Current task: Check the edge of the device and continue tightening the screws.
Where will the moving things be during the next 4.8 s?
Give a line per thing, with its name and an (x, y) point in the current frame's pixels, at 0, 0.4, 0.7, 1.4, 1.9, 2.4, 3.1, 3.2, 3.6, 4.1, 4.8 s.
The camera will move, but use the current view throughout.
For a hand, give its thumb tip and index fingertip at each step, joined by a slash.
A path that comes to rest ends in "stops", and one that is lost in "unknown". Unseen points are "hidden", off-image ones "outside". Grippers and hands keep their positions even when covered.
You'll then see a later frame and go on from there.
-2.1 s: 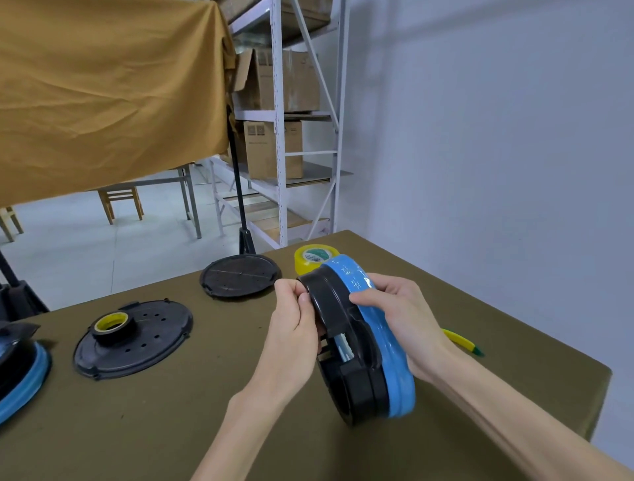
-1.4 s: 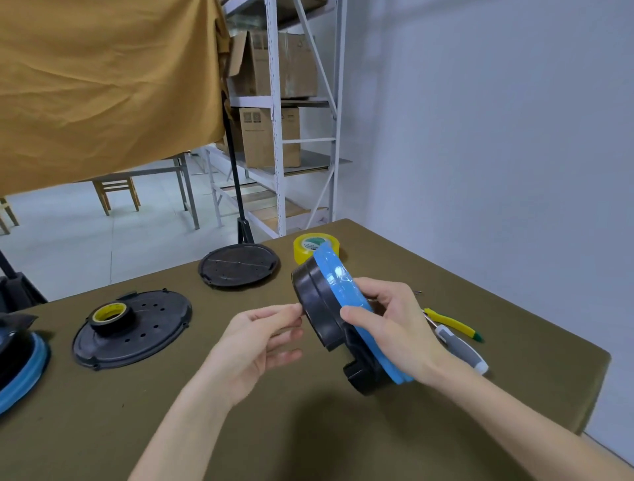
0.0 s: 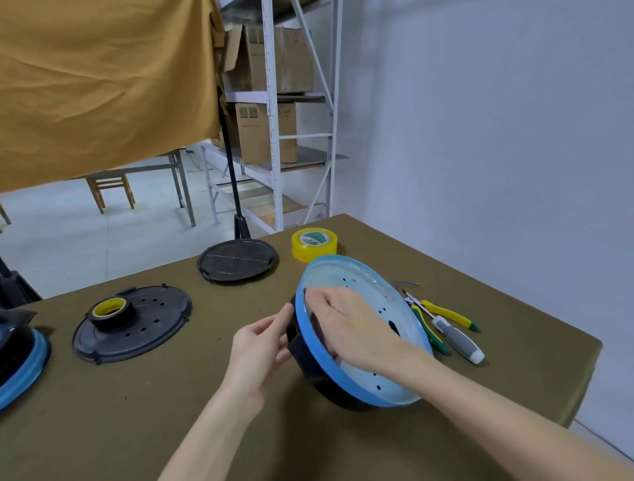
round blue and black device housing: (359, 333) (361, 351) (359, 350) (356, 351) (356, 351) (356, 352) (357, 352) (356, 352) (353, 354) (337, 353) (313, 354)
left hand: (293, 304)/(306, 312) (296, 323)/(300, 357) (292, 328)/(298, 361) (290, 326)/(306, 350) (288, 329)/(303, 354) (288, 331)/(303, 357) (288, 332)/(303, 356) (288, 332)/(303, 354) (288, 332)/(302, 351) (266, 359)/(272, 355) (253, 314)/(256, 309)
right hand: (308, 292)/(325, 321) (290, 325)/(293, 334) (286, 326)/(290, 330) (288, 330)/(285, 331) (288, 333)/(289, 326) (286, 336)/(287, 337) (286, 331)/(287, 336) (288, 330)/(287, 334) (310, 294)/(305, 296) (378, 307)/(373, 310) (343, 305)/(342, 302)

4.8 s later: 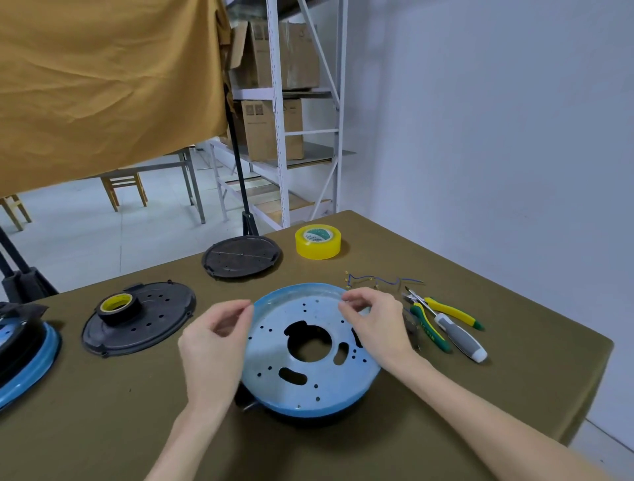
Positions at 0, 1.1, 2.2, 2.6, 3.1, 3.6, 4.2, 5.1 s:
round blue and black device housing: (310, 350) (300, 351) (300, 352) (305, 353) (306, 350) (312, 348) (347, 322) (354, 298)
gray and white screwdriver: (451, 328) (451, 328) (451, 328) (447, 324) (442, 320) (393, 288) (381, 318) (421, 260)
left hand: (251, 311)/(253, 305) (325, 352)/(325, 330) (322, 344)/(327, 331) (275, 336)/(286, 328) (247, 340)/(258, 315) (244, 331)/(254, 333) (302, 318)/(278, 275) (362, 293)/(346, 263)
right hand: (342, 302)/(341, 299) (407, 356)/(403, 354) (422, 355)/(422, 361) (410, 319)/(409, 324) (436, 316)/(455, 315) (388, 283)/(396, 301) (385, 329)/(390, 332) (369, 251)/(410, 273)

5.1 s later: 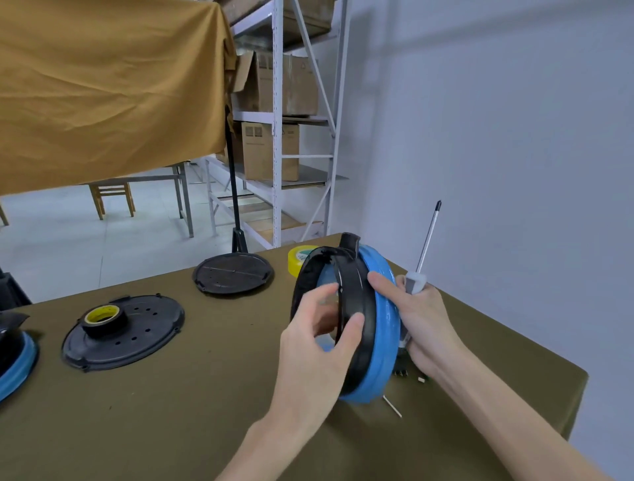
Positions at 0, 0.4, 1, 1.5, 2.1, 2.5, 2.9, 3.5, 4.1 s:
round blue and black device housing: (349, 319) (324, 323) (327, 403) (334, 409) (336, 410) (337, 412) (346, 419) (352, 428) (345, 397)
gray and white screwdriver: (413, 286) (387, 274) (344, 302) (319, 278) (298, 280) (298, 281) (302, 287) (288, 297) (285, 293)
left hand: (357, 315)/(343, 285) (304, 292)/(305, 272) (268, 325)/(287, 364) (274, 334)/(290, 361) (276, 334)/(295, 352) (275, 336)/(292, 352) (280, 341)/(291, 368) (285, 349)/(298, 384) (276, 355)/(276, 395)
right hand: (365, 275)/(402, 298) (347, 255)/(348, 272) (343, 311)/(343, 291) (314, 255)/(320, 243) (293, 259)/(300, 246) (291, 262)/(301, 246) (289, 270)/(305, 255) (277, 239)/(273, 273) (282, 236)/(276, 263)

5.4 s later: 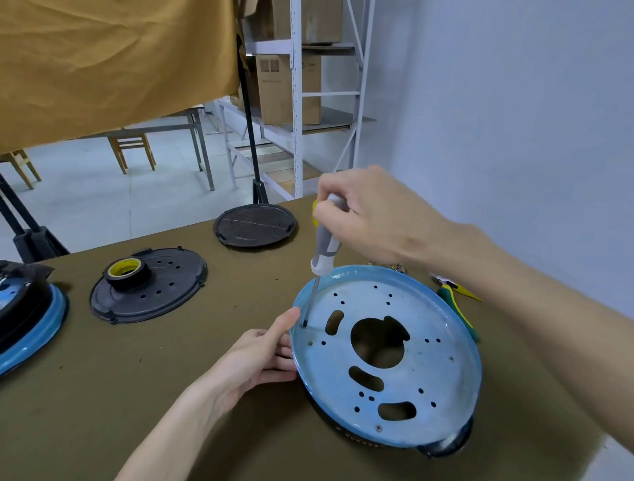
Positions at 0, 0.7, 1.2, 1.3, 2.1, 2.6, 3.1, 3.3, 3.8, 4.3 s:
gray and white screwdriver: (326, 252) (320, 261) (313, 258) (311, 258) (322, 259) (318, 256) (312, 247) (313, 247) (316, 243) (319, 243)
left hand: (300, 311)/(311, 343) (300, 310)/(311, 345) (304, 307)/(311, 347) (300, 310)/(309, 346) (299, 310)/(308, 349) (296, 304)/(303, 346) stops
right hand: (322, 201)/(340, 223) (304, 242)/(304, 221) (301, 269)/(290, 234) (285, 269)/(300, 237) (297, 256)/(314, 228) (281, 230)/(323, 216) (291, 230)/(293, 207) (287, 225)/(304, 210) (286, 212)/(318, 206) (314, 243)/(296, 215)

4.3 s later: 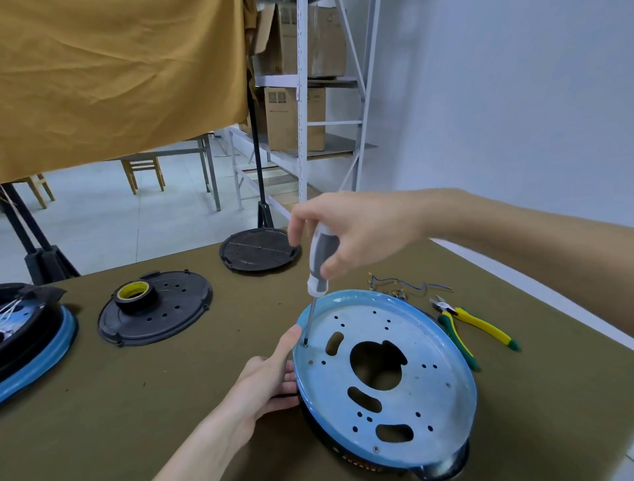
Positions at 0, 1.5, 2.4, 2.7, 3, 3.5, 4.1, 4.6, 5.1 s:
round blue and black device housing: (383, 378) (383, 378) (382, 377) (381, 379) (378, 378) (373, 376) stops
gray and white screwdriver: (320, 273) (312, 279) (336, 271) (393, 255) (450, 301) (470, 329) (481, 337) stops
left hand: (298, 326)/(309, 367) (297, 325)/(304, 368) (297, 325)/(306, 369) (296, 328)/(318, 363) (311, 363)/(320, 365) (303, 357)/(318, 365) (299, 321)/(320, 333) (295, 319)/(317, 334) (294, 322)/(316, 335)
right hand: (315, 274)/(299, 246) (285, 263)/(314, 250) (313, 245)/(334, 246) (403, 251)/(397, 266) (455, 297)/(436, 307) (473, 337)/(474, 322) (331, 331)/(328, 334) (301, 331)/(291, 331) (299, 333)/(301, 334)

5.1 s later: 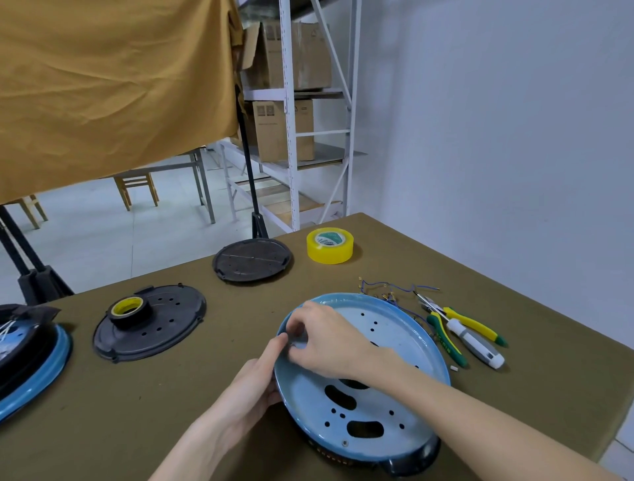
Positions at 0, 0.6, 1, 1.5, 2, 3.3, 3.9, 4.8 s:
round blue and black device housing: (362, 377) (362, 378) (362, 377) (362, 378) (361, 378) (361, 379) (361, 379) (297, 353)
left hand: (285, 330)/(307, 341) (285, 332)/(307, 346) (285, 334)/(307, 351) (286, 331)/(308, 342) (287, 337)/(309, 358) (286, 337)/(308, 357) (288, 335)/(308, 348) (233, 319)/(248, 327)
right hand: (290, 340)/(292, 341) (292, 341)/(288, 338) (291, 340)/(296, 338) (290, 338)/(287, 339) (286, 344)/(290, 338) (290, 342)/(293, 342) (291, 335)/(288, 339) (414, 319)/(410, 329)

